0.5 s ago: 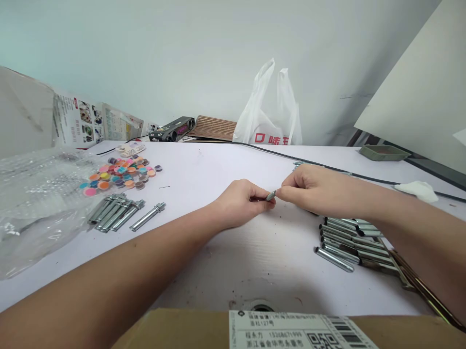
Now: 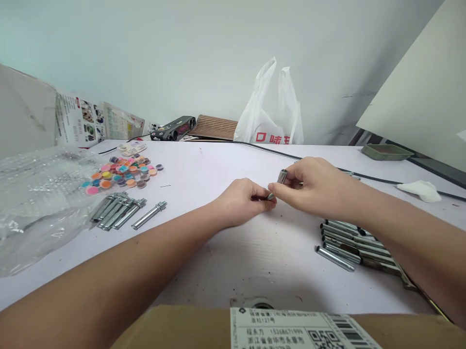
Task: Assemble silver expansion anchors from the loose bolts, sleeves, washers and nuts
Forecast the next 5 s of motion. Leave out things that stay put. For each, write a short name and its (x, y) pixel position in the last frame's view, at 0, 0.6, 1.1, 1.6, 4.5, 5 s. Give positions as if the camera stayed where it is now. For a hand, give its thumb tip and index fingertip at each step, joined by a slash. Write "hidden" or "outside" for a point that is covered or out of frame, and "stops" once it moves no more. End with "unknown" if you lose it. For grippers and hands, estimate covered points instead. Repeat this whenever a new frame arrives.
silver expansion sleeve: (280, 180) (271, 188) (263, 194) stops
left hand: (276, 203)/(269, 212) (273, 203)/(272, 206) (272, 205)/(272, 200) (276, 198)/(271, 207) (277, 199)/(262, 210) (276, 199)/(259, 209)
right hand: (280, 190)/(303, 195) (274, 183)/(298, 196) (292, 183)/(283, 175) (265, 188)/(259, 191) (376, 193)/(374, 185) (378, 199)/(371, 195)

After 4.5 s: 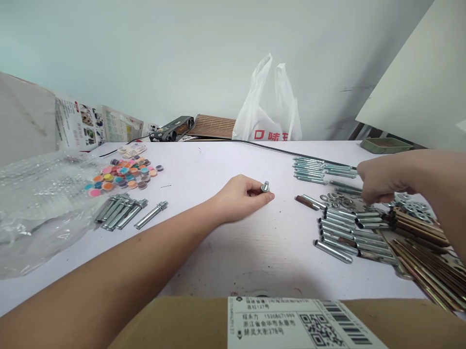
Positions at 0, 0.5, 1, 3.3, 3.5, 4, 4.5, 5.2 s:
thin spring washer: hidden hidden (288, 170) (265, 186) (265, 186) (267, 187) hidden hidden
silver hex nut: hidden hidden hidden hidden (388, 189) (289, 171) (266, 186) (268, 184)
right hand: (374, 186)/(371, 179) (376, 192)/(369, 189) (304, 171)/(306, 176) (370, 193)/(396, 195) (385, 193)/(408, 190) (300, 179)/(292, 175) (273, 192)/(259, 187) (267, 194)/(269, 181)

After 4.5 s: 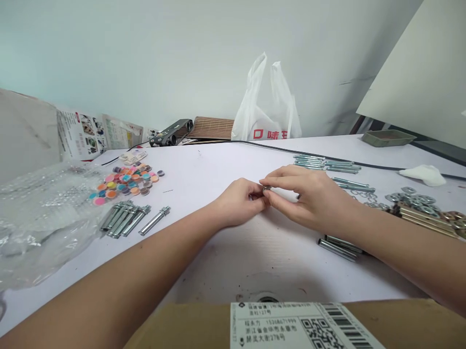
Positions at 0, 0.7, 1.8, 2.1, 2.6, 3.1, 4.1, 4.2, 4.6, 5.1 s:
silver threaded bolt: (264, 191) (267, 188) (264, 190) (263, 190) (271, 195) (257, 189) (149, 212) (150, 212) (148, 215) (147, 219)
silver expansion sleeve: hidden hidden (263, 193) (262, 193) (268, 197) (256, 190) hidden hidden hidden (146, 220)
silver flat washer: hidden hidden (264, 189) (263, 190) (271, 195) (258, 182) hidden hidden hidden hidden
silver hex nut: (267, 187) (269, 185) (265, 186) (265, 187) (274, 194) (260, 179) (158, 205) stops
silver threaded bolt: hidden hidden hidden hidden hidden hidden hidden hidden (306, 175) (286, 183)
left hand: (274, 201)/(261, 209) (280, 202)/(263, 210) (275, 200)/(267, 207) (275, 199)/(268, 207) (279, 204)/(270, 212) (270, 194)/(256, 206) (157, 210)/(145, 219) (156, 209)/(146, 217) (205, 198)/(199, 206) unknown
right hand: (273, 193)/(259, 189) (268, 195)/(270, 182) (283, 175)/(279, 188) (281, 177)/(277, 199) (280, 182)/(268, 193) (280, 187)/(278, 184) (323, 166)/(334, 165) (321, 169)/(331, 168) (309, 182)/(314, 181) (289, 190)/(291, 187)

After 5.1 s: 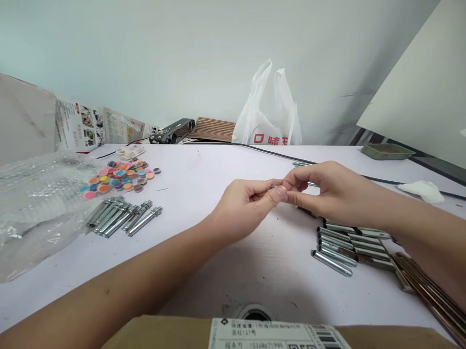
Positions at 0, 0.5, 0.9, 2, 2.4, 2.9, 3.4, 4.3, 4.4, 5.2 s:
silver threaded bolt: (283, 190) (252, 187) (255, 192) (257, 197) (257, 195) (256, 193) (257, 195) stops
silver expansion sleeve: (310, 207) (306, 207) (309, 200) (261, 189) (256, 199) (255, 196) (257, 199) stops
silver flat washer: hidden hidden hidden hidden hidden hidden (332, 199) (292, 180) (268, 188) (258, 196)
right hand: (286, 198)/(288, 195) (313, 211)/(317, 214) (308, 206)/(324, 208) (262, 194)/(256, 183) (314, 171)/(320, 172) (332, 206)/(342, 207) (332, 203)/(343, 204) (294, 180)/(307, 188) (272, 185)/(292, 196) unknown

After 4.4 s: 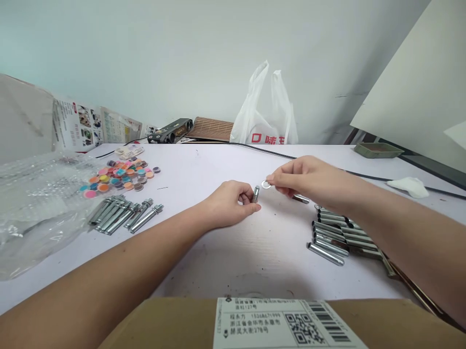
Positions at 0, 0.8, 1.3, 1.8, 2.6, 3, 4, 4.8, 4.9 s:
silver flat washer: (266, 184) (256, 193) stops
thin spring washer: hidden hidden hidden hidden hidden hidden (321, 177) (259, 187) (262, 182)

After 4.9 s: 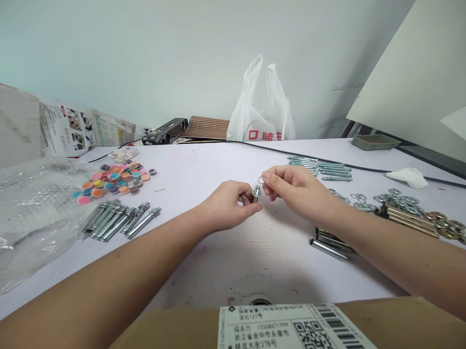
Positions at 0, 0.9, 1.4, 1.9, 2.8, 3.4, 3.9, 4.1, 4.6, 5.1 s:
thin spring washer: (261, 180) (255, 191) (253, 191) (254, 191) hidden hidden hidden hidden hidden hidden
right hand: (260, 178)/(265, 197) (314, 179)/(330, 178) unknown

